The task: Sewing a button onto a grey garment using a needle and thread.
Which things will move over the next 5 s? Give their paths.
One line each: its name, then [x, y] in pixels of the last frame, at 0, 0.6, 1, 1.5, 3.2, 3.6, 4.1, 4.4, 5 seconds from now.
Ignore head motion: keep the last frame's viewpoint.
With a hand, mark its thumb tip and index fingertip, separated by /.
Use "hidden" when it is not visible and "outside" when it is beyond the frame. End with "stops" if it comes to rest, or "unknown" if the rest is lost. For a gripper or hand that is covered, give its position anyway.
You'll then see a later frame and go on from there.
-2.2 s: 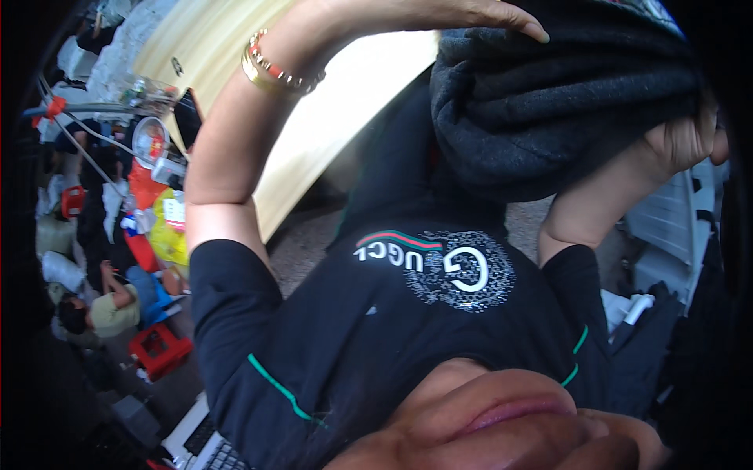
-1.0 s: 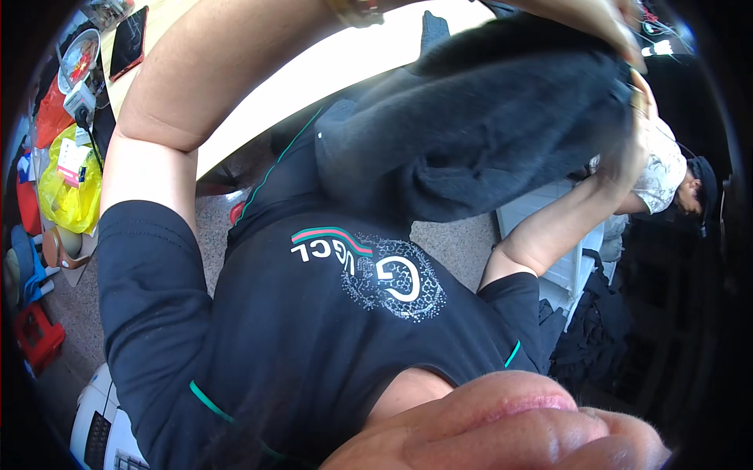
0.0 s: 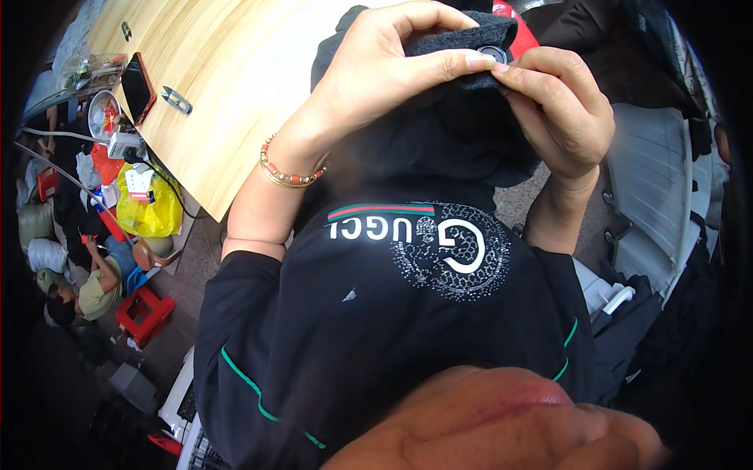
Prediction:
dark grey buttoned garment: [453, 117] [435, 75] [450, 90] [464, 82] [455, 106] [460, 114] [476, 111] [461, 107] [428, 103]
left hand: [475, 67]/[474, 48] [457, 102]/[465, 66] [455, 97]/[460, 69] [453, 76]/[470, 68] [471, 93]/[490, 64] [463, 94]/[485, 77] [463, 85]/[484, 63] [447, 62]/[463, 53] [337, 60]/[342, 50]
right hand: [504, 77]/[508, 70] [486, 95]/[482, 70] [488, 107]/[493, 73] [490, 94]/[493, 76] [497, 98]/[500, 71] [494, 115]/[496, 64] [494, 96]/[506, 75] [512, 107]/[515, 71] [542, 116]/[543, 95]

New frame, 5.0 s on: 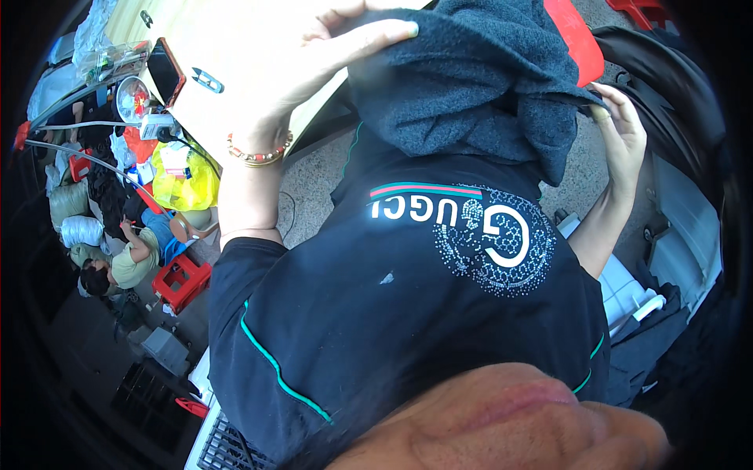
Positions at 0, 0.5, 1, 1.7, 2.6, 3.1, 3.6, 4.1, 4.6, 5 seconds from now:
dark grey buttoned garment: [476, 82] [517, 104] [502, 84] [514, 114] [490, 101] [475, 90] [506, 112] [503, 103] [505, 119] [489, 116]
left hand: [379, 35]/[383, 24] [549, 82]/[565, 71] [523, 102]/[541, 61] [490, 68]/[510, 61] [467, 41]/[460, 33] [369, 63]/[376, 58] [527, 99]/[532, 87] [506, 137]/[526, 90] [493, 122]/[508, 94] [478, 102]/[476, 38]
right hand: [593, 105]/[594, 82] [546, 140]/[533, 119] [541, 101]/[544, 72] [547, 99]/[549, 62] [579, 100]/[571, 82] [626, 117]/[636, 95] [526, 144]/[520, 130] [539, 121]/[537, 99] [530, 126]/[515, 68] [506, 100]/[510, 28]

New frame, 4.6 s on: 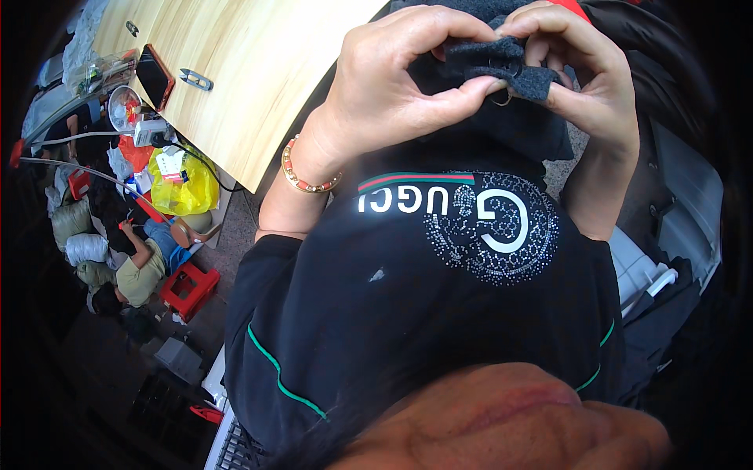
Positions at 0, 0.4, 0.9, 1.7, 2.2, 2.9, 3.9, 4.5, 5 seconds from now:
dark grey buttoned garment: [500, 82] [483, 83] [428, 55] [491, 99] [434, 41] [488, 83] [498, 89] [499, 79] [445, 43]
metal thread snips: [195, 79] [195, 79] [189, 76] [511, 44] [510, 55] [517, 67] [527, 90] [522, 48] [409, 28]
left hand: [487, 85]/[499, 51] [469, 69]/[459, 5] [209, 71]/[181, 86] [476, 63]/[482, 39] [436, 48]/[476, 61] [451, 107]/[469, 69] [463, 97]/[468, 61] [460, 95]/[471, 59] [390, 17]/[409, 22]
right hand: [527, 87]/[503, 28] [499, 63]/outside [481, 67]/[475, 16] [503, 51]/[495, 22] [503, 54]/[510, 25] [522, 82]/[504, 36] [517, 104]/[514, 58] [519, 67]/[522, 17] [472, 97]/[468, 9]

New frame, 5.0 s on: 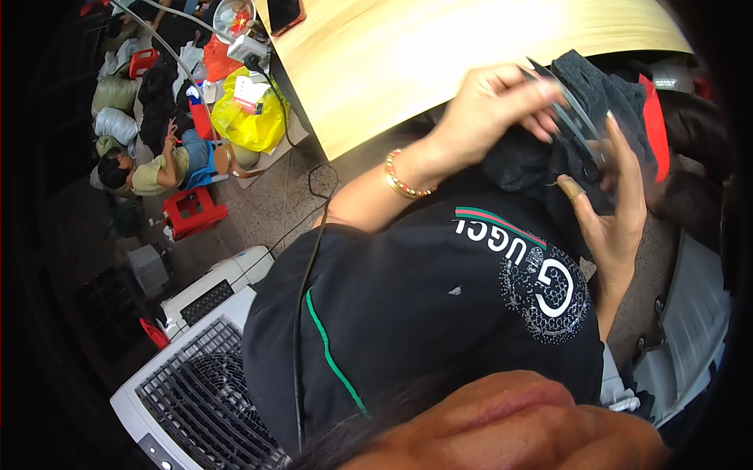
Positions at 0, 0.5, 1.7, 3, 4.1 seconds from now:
dark grey buttoned garment: [571, 129] [569, 136] [580, 151] [597, 123] [581, 158]
metal thread snips: [567, 112] [352, 28] [362, 26] stops
left hand: [547, 87]/[553, 98] [334, 15]/[335, 27] [482, 126]/[474, 113] [590, 179]/[595, 137] [560, 173]/[573, 149]
right hand: [566, 181]/[603, 116] [608, 191]/[616, 169] [627, 217]/[636, 216] [607, 173]/[613, 166] [580, 178]/[587, 156]

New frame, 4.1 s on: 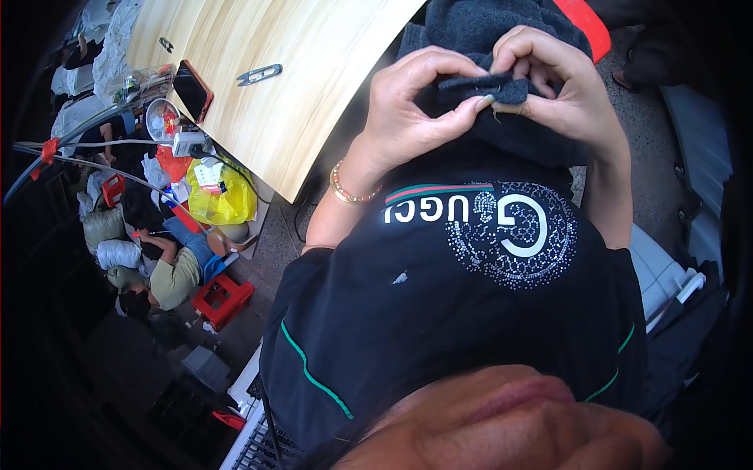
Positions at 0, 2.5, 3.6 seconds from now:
dark grey buttoned garment: [494, 76] [623, 400] hidden
left hand: [480, 104]/[475, 73] [537, 8]/outside outside

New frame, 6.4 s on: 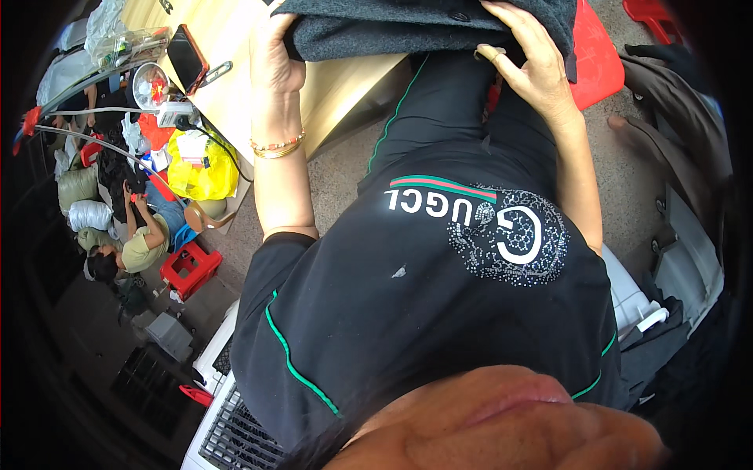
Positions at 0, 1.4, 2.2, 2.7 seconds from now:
dark grey buttoned garment: [424, 26] [498, 46] [515, 38] [561, 17]
left hand: [278, 10]/outside outside unknown
right hand: [491, 55]/[506, 9] [635, 132]/[669, 114] [612, 196]/[611, 183] [706, 275]/[712, 267]

